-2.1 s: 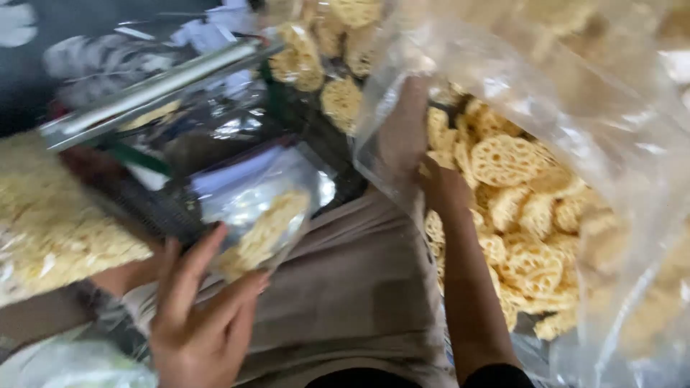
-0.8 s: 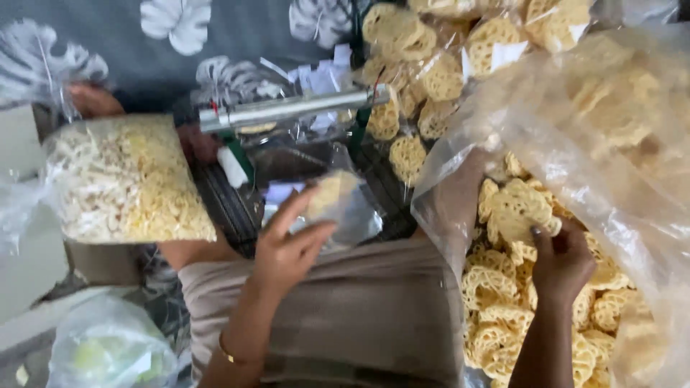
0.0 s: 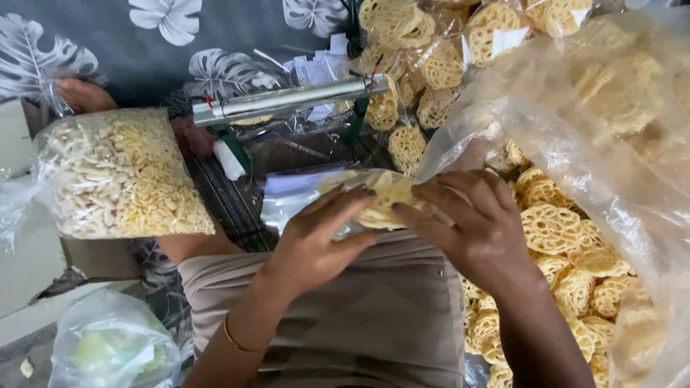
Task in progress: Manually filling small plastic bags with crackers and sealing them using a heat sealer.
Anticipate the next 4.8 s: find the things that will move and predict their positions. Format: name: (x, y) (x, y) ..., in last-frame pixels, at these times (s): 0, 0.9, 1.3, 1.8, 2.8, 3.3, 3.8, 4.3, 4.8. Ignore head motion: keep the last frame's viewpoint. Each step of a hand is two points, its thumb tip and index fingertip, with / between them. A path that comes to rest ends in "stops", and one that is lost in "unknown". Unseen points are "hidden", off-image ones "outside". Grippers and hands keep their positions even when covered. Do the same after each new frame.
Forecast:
small clear plastic bag with crackers: (350, 199) (391, 305) (390, 308) (383, 313) (367, 257) (351, 252) (351, 251) (354, 249) (341, 238)
round lattice cracker: (388, 200) (403, 276) (402, 281) (388, 291) (369, 253) (351, 247) (354, 243) (352, 243) (342, 231)
left hand: (381, 235)/(380, 206) (366, 344)/(370, 290) (361, 351)/(374, 288) (376, 330)/(377, 286) (348, 262)/(357, 246) (333, 238)/(337, 234) (319, 229)/(325, 232) (318, 226)/(319, 238) (306, 232)/(317, 216)
right hand: (416, 206)/(404, 207) (414, 257)/(391, 245) (411, 264)/(395, 250) (402, 287)/(394, 277) (400, 237)/(390, 239) (381, 233)/(373, 238) (414, 221)/(409, 227) (404, 209)/(402, 217) (380, 218)/(376, 207)

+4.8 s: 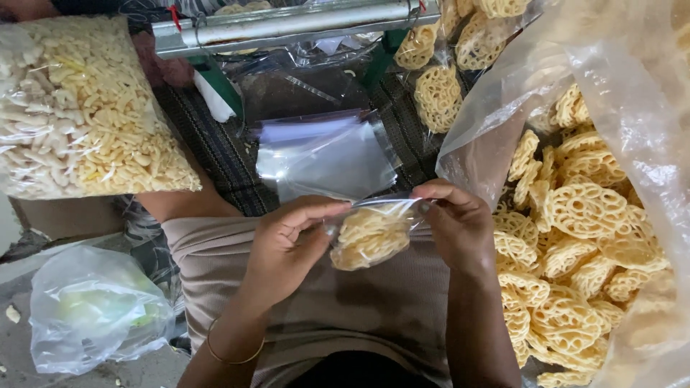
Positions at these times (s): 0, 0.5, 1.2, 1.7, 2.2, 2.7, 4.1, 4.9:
small clear plastic bag with crackers: (372, 233) (356, 186) (285, 143) (284, 118) (296, 106) (297, 105) (289, 148) (282, 118)
round lattice cracker: (373, 224) (361, 180) (282, 124) (278, 93) (292, 80) (292, 77) (290, 130) (274, 89)
left hand: (332, 229)/(347, 209) (299, 187)/(305, 193) (218, 112)/(220, 114) (213, 82)/(217, 86) (228, 68)/(234, 76) (228, 64)/(232, 72) (214, 116)/(213, 118) (208, 88)/(222, 89)
right hand: (415, 206)/(413, 192) (401, 177)/(400, 181) (343, 92)/(346, 100) (334, 59)/(338, 64) (348, 44)/(352, 52) (350, 41)/(354, 49) (374, 96)/(373, 108) (329, 52)/(330, 58)

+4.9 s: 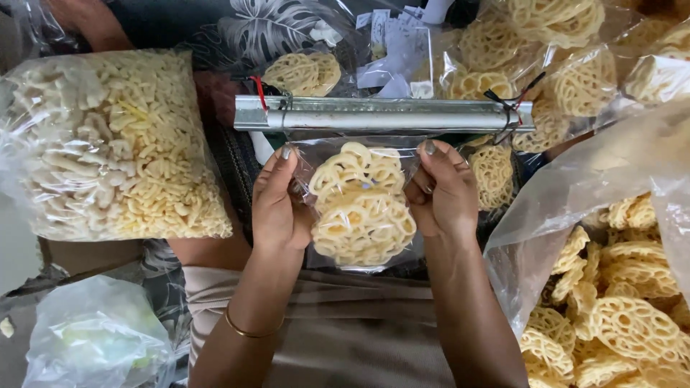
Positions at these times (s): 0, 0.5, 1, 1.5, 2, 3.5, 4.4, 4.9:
small clear plastic bag with crackers: (361, 202) (358, 198) (358, 197) (361, 201) (362, 201) (403, 347) outside hidden
left hand: (288, 158)/(299, 157) (287, 141)/(294, 138) (286, 140)/(294, 140) (290, 144)/(293, 145) (295, 140)/(297, 141) (346, 357)/(342, 356) outside/(415, 387) (383, 274)/(387, 250)
right hand: (426, 147)/(425, 151) (422, 140)/(421, 147) (419, 137)/(419, 143) (419, 138)/(419, 143) (425, 140)/(426, 143) (501, 278)/(514, 253) outside outside

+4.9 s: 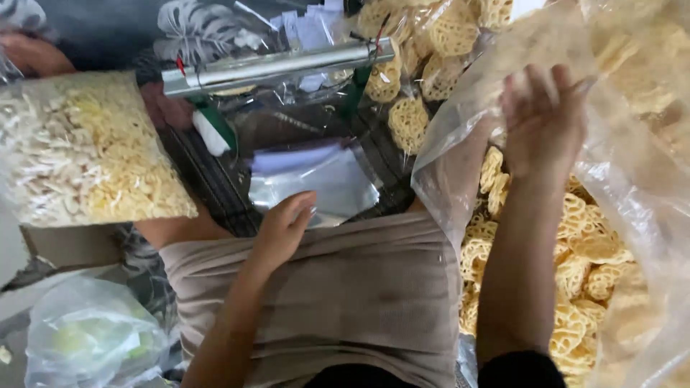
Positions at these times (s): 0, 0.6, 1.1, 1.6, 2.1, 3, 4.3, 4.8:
small clear plastic bag: hidden hidden (308, 184) (351, 193) (405, 236) (421, 288) (429, 289) (406, 246)
round lattice cracker: hidden hidden hidden hidden hidden hidden (429, 274) (402, 256)
round lattice cracker: hidden hidden hidden hidden hidden hidden (523, 213) (523, 192)
left hand: (307, 205)/(311, 188) (327, 187)/(324, 190) (320, 189)/(315, 189) (363, 226)/(366, 226) (382, 233)/(391, 207) (403, 276)/(408, 272) (408, 276)/(417, 279) (393, 253)/(404, 253)
right hand: (573, 86)/(557, 74) (430, 272)/(430, 260) (418, 252)/(415, 241) (409, 232)/(452, 180) (421, 235)/(441, 203) (542, 232)/(585, 203) (512, 228)/(526, 211) (533, 205)/(567, 181)

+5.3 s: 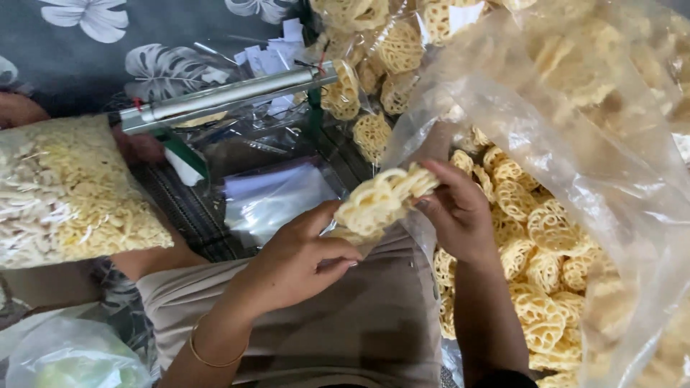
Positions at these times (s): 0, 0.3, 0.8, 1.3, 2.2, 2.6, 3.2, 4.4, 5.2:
small clear plastic bag: (354, 232) (365, 236) (329, 294) (318, 289) (323, 284) (302, 238) (269, 200) (223, 164) (227, 165)
round lattice cracker: (350, 237) (369, 249) (318, 316) hidden hidden hidden hidden (230, 195) (237, 197)
round lattice cracker: (386, 198) (369, 219) (334, 290) (319, 295) (319, 288) (296, 240) (267, 200) (222, 156) (225, 158)
left hand: (348, 264)/(361, 260) (350, 247)/(353, 248) (324, 276)/(323, 274) (313, 259)/(317, 258) (298, 260)/(307, 248) (263, 236)/(260, 243) (229, 206)/(231, 191) (152, 130)/(158, 134) (161, 135)/(167, 137)
right hand: (410, 199)/(422, 159) (392, 211)/(362, 179) (341, 261)/(316, 248) (320, 286)/(313, 277) (362, 277)/(358, 271) (358, 210)/(353, 223) (310, 189)/(303, 177) (257, 99)/(261, 107) (252, 97)/(257, 104)

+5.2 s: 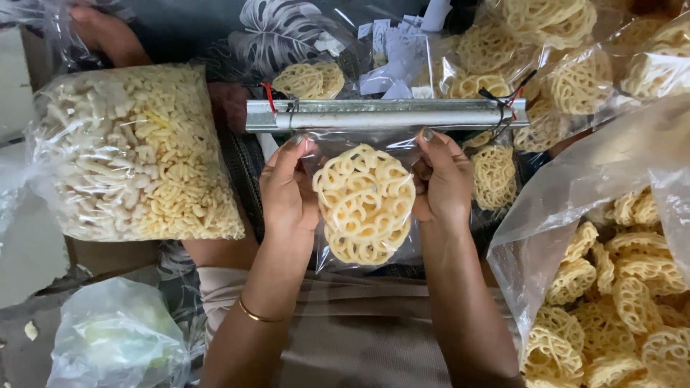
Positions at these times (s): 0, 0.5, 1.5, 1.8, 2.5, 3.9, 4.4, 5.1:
small clear plastic bag: (364, 200) (368, 205) (462, 330) hidden hidden hidden hidden hidden
round lattice cracker: (367, 244) (368, 250) (445, 367) hidden hidden hidden hidden hidden
round lattice cracker: (364, 191) (368, 197) (467, 321) hidden hidden hidden hidden hidden
small clear plastic bag: hidden hidden hidden (389, 256) (454, 324) outside outside outside
left hand: (299, 140)/(301, 142) (302, 157)/(302, 159) outside/(448, 280) (401, 261)/(388, 234) (430, 300)/(433, 309) outside/(484, 376) outside outside/(505, 387)
right hand: (424, 132)/(425, 140) (427, 135)/(425, 145) (454, 336)/(493, 266) outside (486, 317)/(541, 259) outside outside (598, 370)/(622, 360)

